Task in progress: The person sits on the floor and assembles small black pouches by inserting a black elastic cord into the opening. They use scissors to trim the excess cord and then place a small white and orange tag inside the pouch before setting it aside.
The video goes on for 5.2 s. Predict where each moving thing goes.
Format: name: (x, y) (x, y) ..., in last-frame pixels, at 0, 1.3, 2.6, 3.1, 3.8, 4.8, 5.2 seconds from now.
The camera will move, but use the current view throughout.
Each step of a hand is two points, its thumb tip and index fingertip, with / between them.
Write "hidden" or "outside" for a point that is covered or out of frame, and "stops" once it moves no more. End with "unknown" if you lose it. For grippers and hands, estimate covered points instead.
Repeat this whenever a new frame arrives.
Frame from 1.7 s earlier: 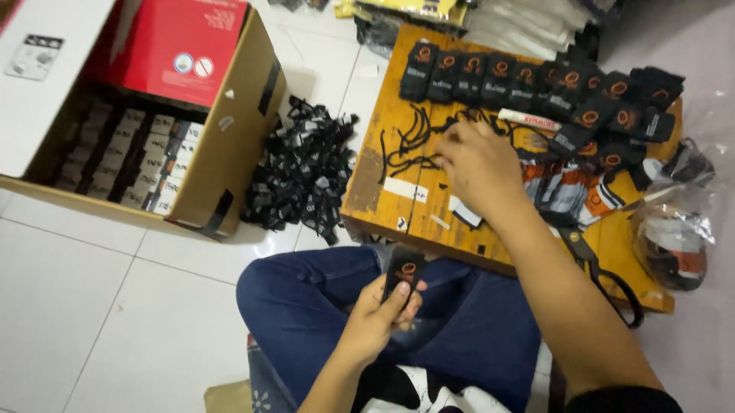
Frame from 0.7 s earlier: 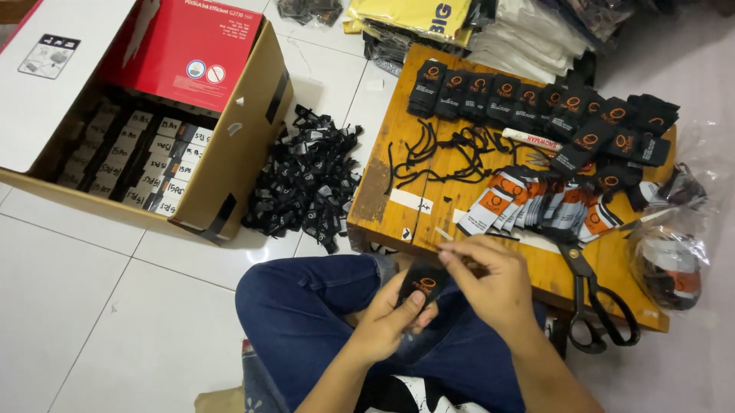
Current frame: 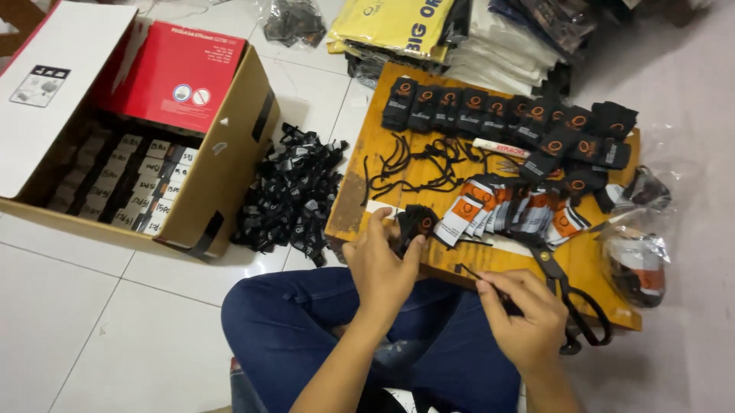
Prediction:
short black elastic cord: (485, 283) (501, 292) (439, 290) (442, 293) (457, 311) (458, 311) (451, 315)
left hand: (418, 240)/(391, 210) (362, 172)/(359, 175) (428, 293)/(434, 291) (434, 298)/(440, 292) (452, 317)/(457, 314) (445, 317)/(449, 329) (428, 318)/(435, 337)
right hand: (483, 283)/(485, 272) (490, 292)/(488, 282) (447, 309)/(444, 307) (442, 314)/(441, 312) (460, 318)/(459, 307) (470, 304)/(465, 302) (478, 301)/(471, 298)

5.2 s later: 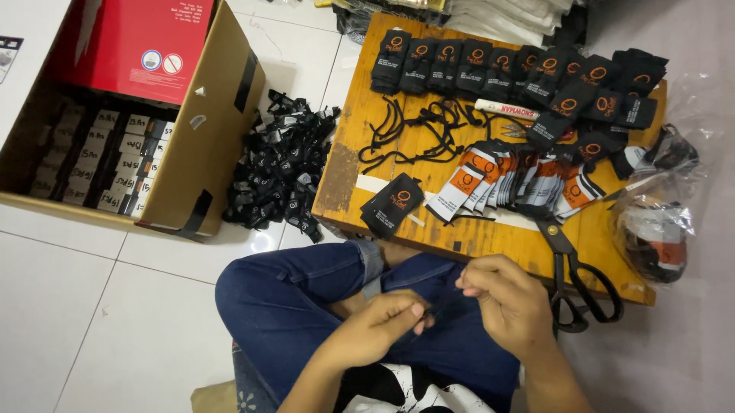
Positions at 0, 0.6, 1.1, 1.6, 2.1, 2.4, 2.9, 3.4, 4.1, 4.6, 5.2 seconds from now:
short black elastic cord: (443, 302) (441, 301) (434, 281) (437, 286) (429, 287) (430, 290) (429, 286) (434, 282) (425, 289) (423, 293) (422, 305)
left hand: (419, 306)/(427, 325) (432, 312)/(435, 304) (414, 280)/(424, 284) (432, 291)/(432, 287) (426, 295)/(430, 293) (425, 292)/(429, 294) (424, 292)/(427, 290) (430, 292)/(434, 287) (422, 296)/(430, 290) (420, 299)/(430, 297) (426, 310)/(432, 310)
right hand: (473, 286)/(465, 283) (455, 295)/(455, 294) (444, 285)/(447, 280) (438, 283)/(444, 284) (435, 297)/(445, 272) (438, 294)/(445, 293) (439, 292)/(436, 281) (443, 280)/(443, 278) (433, 295)/(436, 286) (433, 298)/(435, 289) (448, 303)/(447, 297)

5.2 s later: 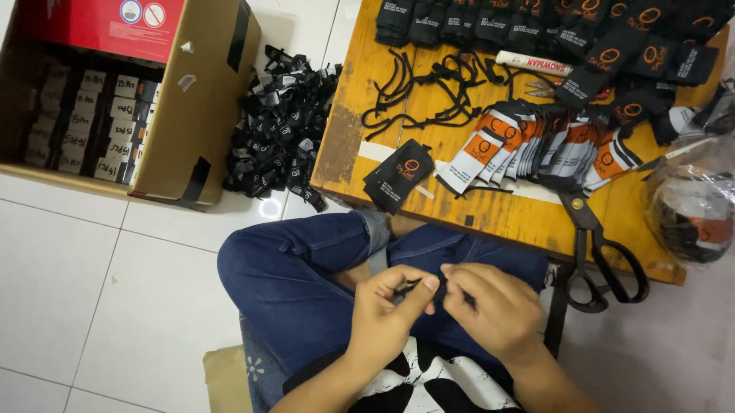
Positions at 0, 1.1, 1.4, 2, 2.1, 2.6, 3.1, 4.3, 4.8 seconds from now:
short black elastic cord: (427, 281) (441, 299) (441, 304) (442, 301) (444, 299) (496, 248) (518, 243) hidden hidden
left hand: (431, 286)/(438, 286) (431, 293)/(430, 298) (429, 295)/(426, 303) (447, 306)/(450, 308) (446, 307)/(448, 308) (450, 320)/(440, 331) (454, 323)/(429, 328) (389, 183)/(381, 167) (388, 184)/(376, 183)
right hand: (456, 278)/(455, 273) (461, 304)/(461, 304) (456, 312)/(459, 310) (445, 311)/(434, 297) (444, 306)/(446, 297) (504, 245)/(513, 226) (532, 243)/(540, 228) (413, 236)/(411, 191) (476, 257)/(471, 220)

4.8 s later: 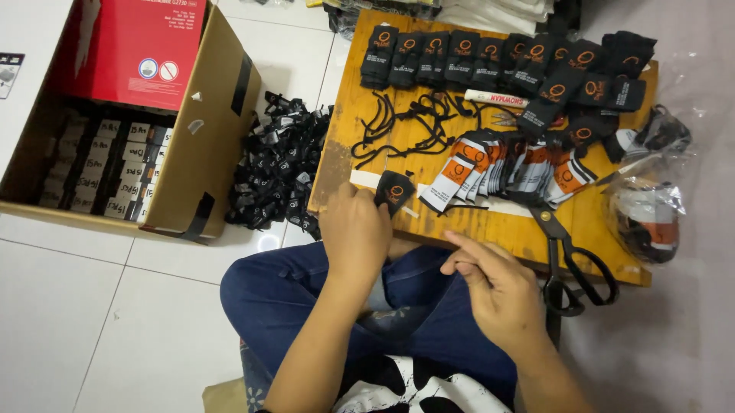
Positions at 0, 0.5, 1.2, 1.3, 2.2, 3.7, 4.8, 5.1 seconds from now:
black fabric pouch with orange logo: (390, 195) (403, 205) (334, 240) (317, 257) (397, 225) (388, 207) stops
short black elastic cord: hidden (478, 248) (416, 216) (404, 224) (417, 226) (397, 202) stops
left hand: (381, 207)/(370, 206) (400, 214)/(381, 203) (341, 251)/(348, 205) (334, 259)/(348, 206) (394, 230)/(394, 223) (387, 212)/(383, 202) (377, 212)/(382, 204) (379, 215)/(379, 205)
right hand: (458, 264)/(451, 231) (478, 248)/(476, 223) (398, 219)/(395, 189) (391, 231)/(391, 176) (413, 231)/(421, 227) (399, 207)/(408, 208) (402, 202)/(410, 205) (399, 204)/(401, 203)

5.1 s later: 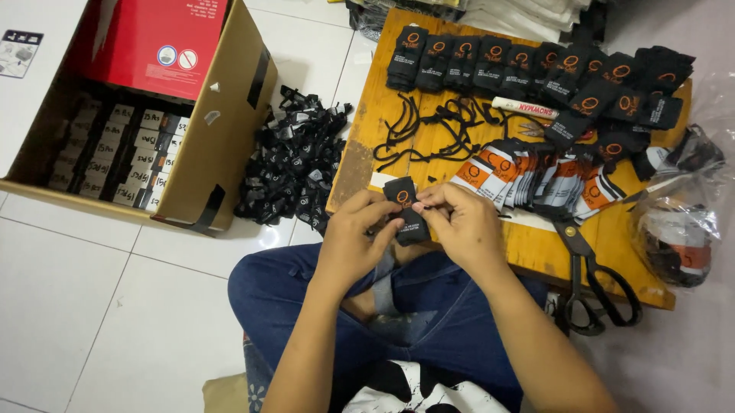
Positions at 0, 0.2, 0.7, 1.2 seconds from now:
left hand: (400, 220)/(401, 210) (402, 216)/(402, 211) (404, 219)/(404, 213) (395, 208)/(379, 180)
right hand: (421, 210)/(424, 210) (420, 209)/(423, 209) (410, 217)/(411, 217) (404, 216)/(412, 196)

